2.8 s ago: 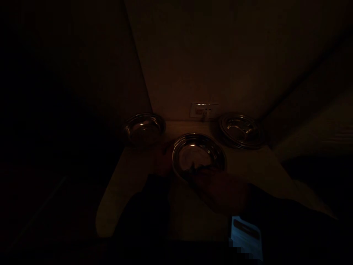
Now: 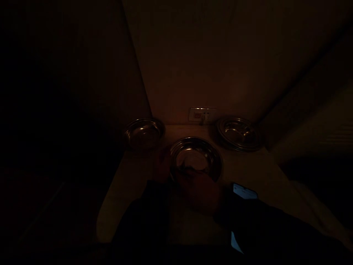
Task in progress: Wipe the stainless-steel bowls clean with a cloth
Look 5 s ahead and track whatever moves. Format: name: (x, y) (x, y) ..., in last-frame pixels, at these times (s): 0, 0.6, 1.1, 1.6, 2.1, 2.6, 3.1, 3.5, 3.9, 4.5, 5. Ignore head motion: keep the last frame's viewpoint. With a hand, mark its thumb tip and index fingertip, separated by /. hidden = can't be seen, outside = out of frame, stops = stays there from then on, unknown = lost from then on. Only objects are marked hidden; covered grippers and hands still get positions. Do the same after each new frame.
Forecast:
dark cleaning cloth: (181, 175) (189, 179) (198, 182) (181, 175) (194, 178) (206, 165) (205, 171) (220, 146) (220, 157) (191, 137) (195, 131)
shallow stainless-steel bowl: (195, 161) (194, 163) (193, 166) (195, 160) (192, 163) (193, 165) (193, 166) (192, 167) (193, 166) (192, 167) (194, 170)
right hand: (178, 187)/(173, 172) (187, 194)/(180, 182) (196, 199)/(191, 190) (180, 182)/(179, 176) (189, 192)/(189, 185) (206, 174)/(208, 173) (209, 180)/(205, 176) (224, 143)/(218, 141) (217, 157)/(216, 152) (192, 136)/(190, 136) (198, 136)/(193, 132)

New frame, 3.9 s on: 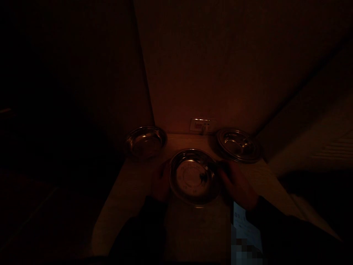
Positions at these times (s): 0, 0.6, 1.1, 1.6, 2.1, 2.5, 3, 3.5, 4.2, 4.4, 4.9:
dark cleaning cloth: (222, 169) (193, 147) (197, 142) (190, 147) (185, 149) (180, 150) (169, 170) (171, 177) (210, 172) (197, 151) (187, 185)
left hand: (169, 162)/(174, 159) (168, 162)/(172, 158) (169, 162)/(173, 160) (170, 162)/(175, 159) (169, 162)/(175, 160) (168, 162)/(173, 160) (158, 162)/(157, 157) unknown
right hand: (219, 168)/(217, 163) (194, 147)/(192, 146) (200, 147)/(196, 143) (196, 154)/(190, 144) (191, 156)/(183, 146) (189, 157)/(180, 151) (180, 177)/(169, 175) (177, 185)/(165, 186) (226, 179)/(209, 172) (208, 158)/(198, 151) (188, 187)/(174, 180)

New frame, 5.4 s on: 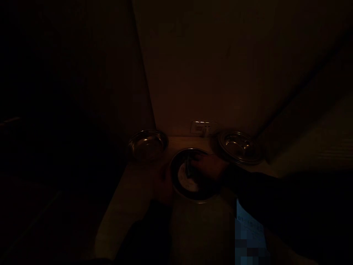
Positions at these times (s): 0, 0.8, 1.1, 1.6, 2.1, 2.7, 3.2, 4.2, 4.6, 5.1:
dark cleaning cloth: (192, 168) (186, 167) (201, 179) (194, 183) (194, 171) (194, 170) (200, 173) (187, 183) (198, 146) (183, 148)
right hand: (197, 170)/(190, 167) (188, 172)/(181, 164) (203, 183)/(195, 182) (199, 180)/(187, 183) (200, 168)/(190, 170) (204, 164)/(190, 161) (202, 170)/(196, 168) (189, 183)/(179, 183) (203, 150)/(193, 142) (187, 156)/(179, 151)

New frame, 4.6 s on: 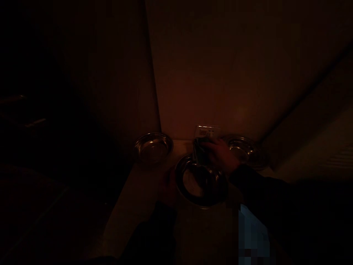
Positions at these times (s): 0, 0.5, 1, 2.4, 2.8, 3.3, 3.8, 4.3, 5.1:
dark cleaning cloth: (202, 150) (187, 152) (180, 161) (182, 180) (180, 178) (185, 187) (194, 195) (203, 189) (205, 150)
right hand: (207, 154)/(197, 146) (191, 160)/(183, 154) (187, 166)/(178, 161) (192, 190)/(180, 191) (180, 190)/(174, 176) (189, 200)/(180, 194) (197, 210)/(187, 201) (211, 207)/(196, 199) (206, 161)/(199, 154)

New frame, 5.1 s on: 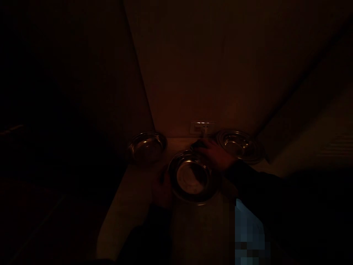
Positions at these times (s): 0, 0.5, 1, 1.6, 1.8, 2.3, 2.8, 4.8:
dark cleaning cloth: (199, 146) (183, 166) (190, 170) (195, 188) (182, 198) (161, 215) (165, 228) hidden
shallow stainless-steel bowl: (193, 177) (194, 176) (194, 175) (194, 161) stops
left hand: (167, 169)/(169, 164) (166, 167)/(170, 165) (165, 169)/(168, 166) (166, 175)/(166, 170) (176, 200)/(174, 185) (156, 244)/(159, 218) (172, 263)/(163, 222) (180, 148)/(179, 148)
right hand: (201, 158)/(193, 151) (185, 175)/(177, 168) (193, 174)/(185, 170) (202, 200)/(189, 182) (194, 225)/(178, 209) (183, 228)/(170, 216) (197, 258)/(180, 235) (255, 156)/(249, 161)

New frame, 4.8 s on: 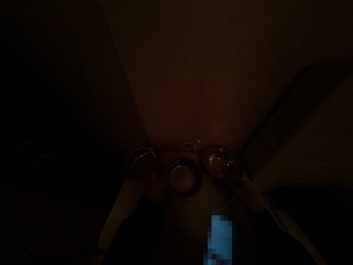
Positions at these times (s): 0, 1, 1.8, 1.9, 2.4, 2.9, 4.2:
stack of stainless-steel bowls: (221, 163) (221, 163) (221, 163) (220, 164) (224, 163) (222, 159) (186, 170)
left hand: (165, 169)/(165, 168) (211, 160)/(207, 162) (212, 159)/(209, 162) (212, 159)/(209, 161) (213, 157)/(211, 159) (207, 153)/(205, 155) (170, 165)/(166, 174)
right hand: (225, 179)/(223, 181) (247, 163)/(242, 163) (241, 160)/(236, 158) (241, 160)/(236, 159) (248, 160)/(242, 160) (249, 157)/(241, 156) (206, 166)/(201, 171)

